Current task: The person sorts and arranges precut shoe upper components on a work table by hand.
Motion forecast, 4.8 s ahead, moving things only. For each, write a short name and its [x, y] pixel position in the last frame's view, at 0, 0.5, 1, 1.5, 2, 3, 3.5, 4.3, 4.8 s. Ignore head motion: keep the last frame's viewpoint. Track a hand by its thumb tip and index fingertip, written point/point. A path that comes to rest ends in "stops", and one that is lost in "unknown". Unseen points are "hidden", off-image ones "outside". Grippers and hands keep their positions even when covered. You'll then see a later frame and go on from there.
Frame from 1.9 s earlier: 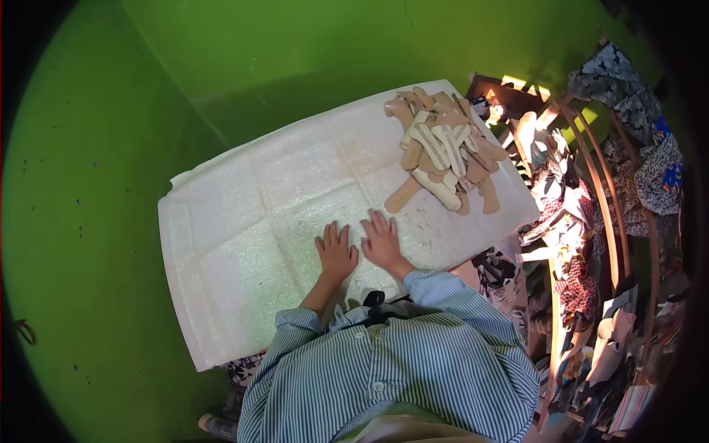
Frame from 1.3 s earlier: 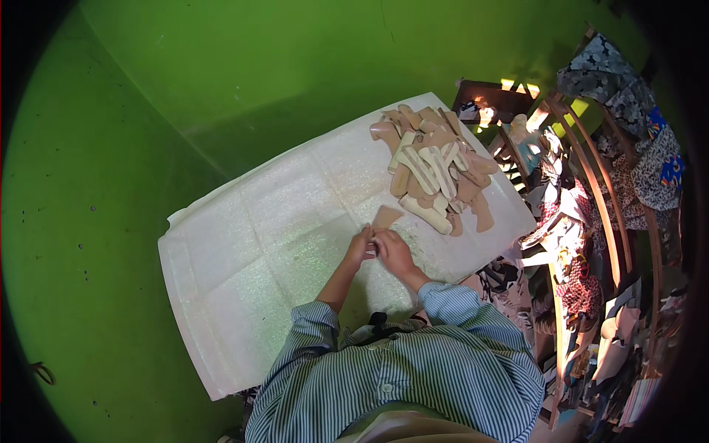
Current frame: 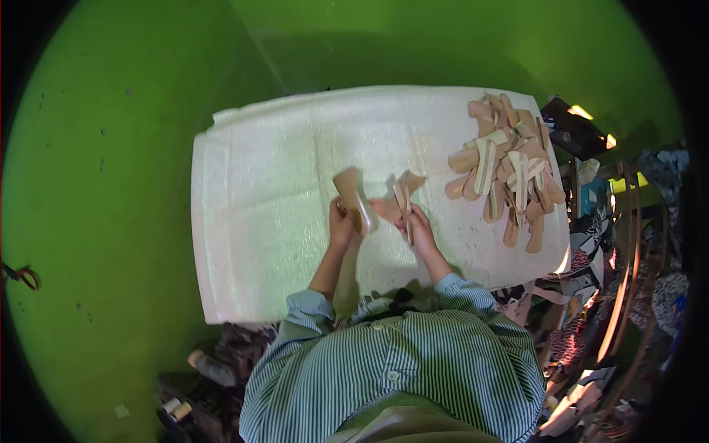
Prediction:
tan shoe upper piece: [352, 199] [295, 212] [231, 184] [203, 162] [205, 157] [205, 160] [197, 159] stops
tan shoe upper piece: [403, 208] [387, 221] [299, 211] [236, 173] [212, 151] [208, 156] stops
tan shoe upper piece: [408, 190] [374, 215] [374, 215] [374, 215] [374, 215] [374, 215] [374, 215] [370, 232] [320, 215]
tan shoe upper piece: [385, 209] [342, 226] [342, 226] [342, 226] [342, 226] [342, 226] [342, 226] [352, 236] [287, 198]
left hand: [352, 208]/[344, 196] [299, 219]/[291, 209] [232, 187]/[225, 183] [204, 168]/[198, 167] [204, 165]/[200, 164] [207, 165]/[198, 166] [308, 178]/[307, 167] [366, 206]/[360, 185] [314, 198]/[318, 193]
right hand: [407, 210]/[402, 206] [394, 218]/[391, 212] [311, 211]/[311, 205] [248, 175]/[255, 172] [221, 154]/[227, 153] [245, 159]/[251, 159] [398, 190]/[408, 181] [388, 227]/[389, 225] [340, 201]/[342, 204]

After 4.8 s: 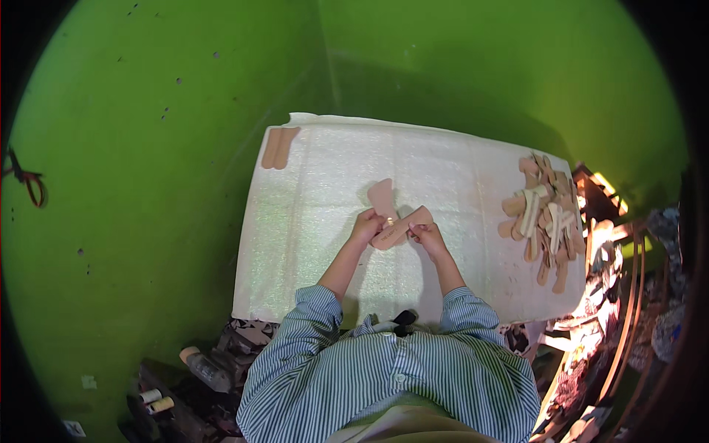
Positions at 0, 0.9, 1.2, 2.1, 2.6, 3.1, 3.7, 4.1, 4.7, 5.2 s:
tan shoe upper piece: [401, 228] [295, 152] stops
tan shoe upper piece: [383, 203] [275, 177] [280, 178] [302, 149] stops
left hand: [385, 216]/[388, 213] [282, 196]/[282, 197] [287, 195]/[286, 196] [290, 194]/[291, 192] [293, 193]/[293, 192] [308, 173]/[300, 165] [307, 173]/[303, 172] [361, 182]/[363, 174] [459, 228]/[466, 224] [454, 222]/[455, 218]
right hand: [411, 223]/[410, 226] [304, 148]/[309, 149] [306, 148]/[311, 151] [313, 155]/[315, 157] [322, 150]/[328, 151] [340, 177]/[342, 176] [336, 180]/[339, 178] [378, 177]/[380, 175] [517, 235]/[536, 225] [457, 228]/[467, 215]

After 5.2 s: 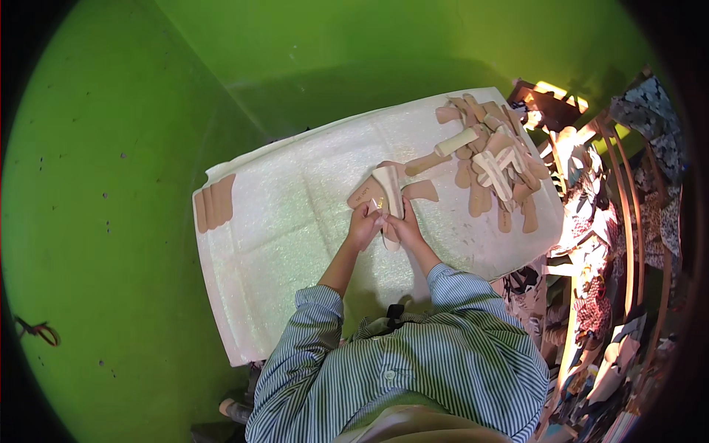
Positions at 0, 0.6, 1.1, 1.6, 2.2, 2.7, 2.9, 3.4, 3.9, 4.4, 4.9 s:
tan shoe upper piece: [390, 190] [380, 199] [368, 205] [281, 195] [238, 193] stops
tan shoe upper piece with cream back: hidden hidden [282, 247] [282, 247] [282, 247] [282, 247] [282, 247] [256, 211] [274, 213] [269, 201] [271, 225]
tan shoe upper piece: [366, 193] [327, 223] [314, 226] [317, 236] [318, 239] [319, 242] [319, 243] [303, 236] hidden hidden hidden
tan shoe upper piece: [417, 192] [399, 201] stops
left hand: [382, 210]/[383, 205] [328, 235]/[326, 228] [315, 248]/[312, 241] [318, 249]/[315, 242] [324, 254]/[320, 247] [326, 250]/[321, 242] [322, 249]/[317, 242] [304, 240]/[302, 233] [273, 228]/[279, 224] [281, 224]/[278, 220] [260, 224]/[264, 222]
right hand: [388, 214]/[396, 196] [383, 217]/[377, 211] [368, 223]/[366, 206] [290, 207]/[287, 206] [245, 203]/[248, 192] [253, 200]/[261, 187] [287, 236]/[283, 226] [273, 215]/[272, 210] [296, 215]/[282, 210] [296, 220]/[281, 196] [296, 215]/[289, 205]

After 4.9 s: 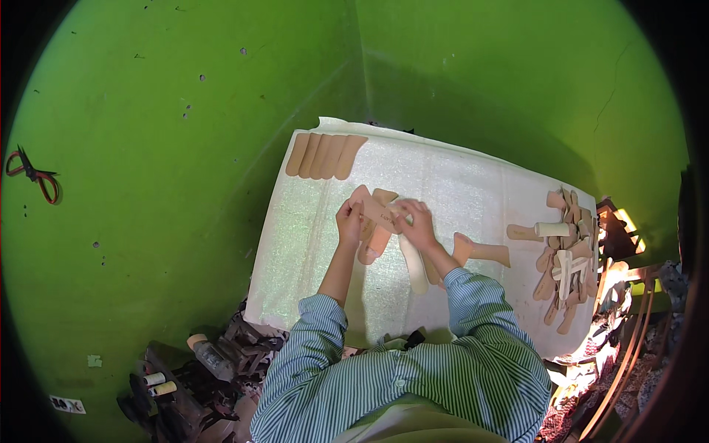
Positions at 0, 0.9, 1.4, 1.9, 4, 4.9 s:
tan shoe upper piece with cream back: [377, 210] [365, 159] stops
tan shoe upper piece: hidden [375, 215] [378, 206] [380, 178] [374, 162] [374, 162]
tan shoe upper piece with gold logo: hidden hidden hidden hidden [357, 227] [293, 200]
tan shoe upper piece with gold logo: [378, 239] [378, 239] [378, 239] [378, 239] [387, 225] [314, 215]
left hand: [359, 201]/[362, 201] [373, 226]/[369, 219] [367, 221]/[365, 217] [375, 205]/[370, 203] [355, 225]/[359, 219] [287, 207]/[286, 203]
right hand: [403, 215]/[401, 201] [373, 167]/[375, 167] [399, 183]/[397, 184] [382, 186]/[382, 186] [392, 208]/[391, 205] [324, 203]/[325, 203]

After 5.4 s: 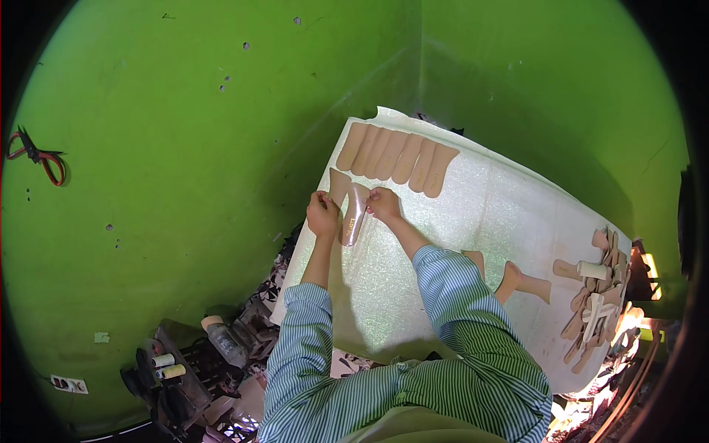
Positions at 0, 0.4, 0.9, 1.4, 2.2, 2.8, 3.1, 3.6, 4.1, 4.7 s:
tan shoe upper piece with gold logo: [474, 261] [474, 261] [474, 261] [474, 261] [461, 269] [414, 233] [389, 220] [370, 209] stops
tan shoe upper piece with cream back: [462, 287] [462, 287] [462, 287] [462, 287] [433, 280] [417, 289] [410, 288] [413, 300] [411, 303] [410, 259]
left hand: [327, 198]/[325, 194] [330, 197]/[324, 192] [332, 199]/[326, 195] [388, 214]/[387, 206] [429, 248]/[419, 222] [401, 258]/[391, 239] [399, 265]/[394, 242] [408, 274]/[408, 261] [407, 275]/[410, 263] [392, 234]/[384, 217]
right hand: [365, 201]/[368, 199] [362, 194]/[365, 193] [364, 193]/[371, 193] [455, 214]/[459, 213] [472, 253]/[473, 248] [431, 216]/[433, 211] [400, 207]/[404, 203] [378, 196]/[385, 193] [378, 195]/[385, 192] [417, 238]/[413, 241]

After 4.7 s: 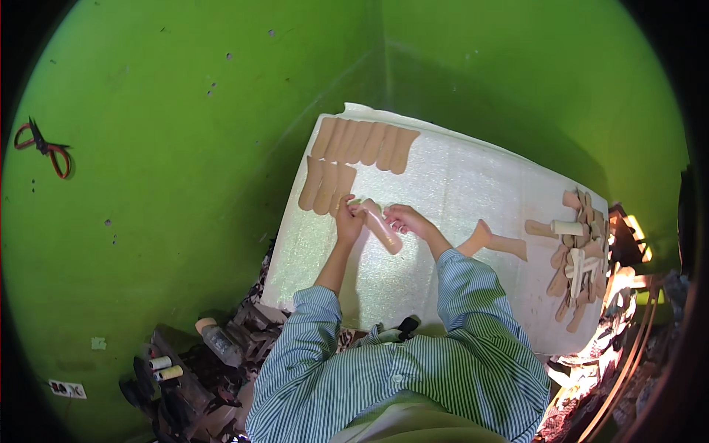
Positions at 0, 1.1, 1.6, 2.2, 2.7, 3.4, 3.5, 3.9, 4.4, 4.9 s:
tan shoe upper piece with cream back: [379, 226] [412, 150] stops
pinkish tan shoe upper piece: [475, 240] hidden hidden [470, 245] [473, 229] [386, 206] [379, 207] [360, 219] [359, 216] [371, 210]
tan shoe upper piece: [506, 245] [506, 245] [506, 245] [506, 245] [492, 246] [442, 190] [435, 192] [408, 186] [412, 176] [425, 156]
left hand: [363, 212]/[354, 198] [380, 212]/[380, 210] [382, 214]/[383, 211] [456, 251]/[454, 236] [449, 236]/[449, 224] [380, 220]/[376, 207] [376, 221]/[371, 208] [357, 231]/[353, 219] [359, 232]/[352, 219] [370, 225]/[360, 209]
right hand: [386, 212]/[383, 216] [417, 157]/[418, 157] [430, 163]/[430, 164] [485, 230]/[491, 224] [490, 238]/[490, 234] [442, 207]/[445, 203] [433, 208]/[436, 204] [408, 203]/[411, 201] [410, 190]/[415, 188] [421, 170]/[427, 170]

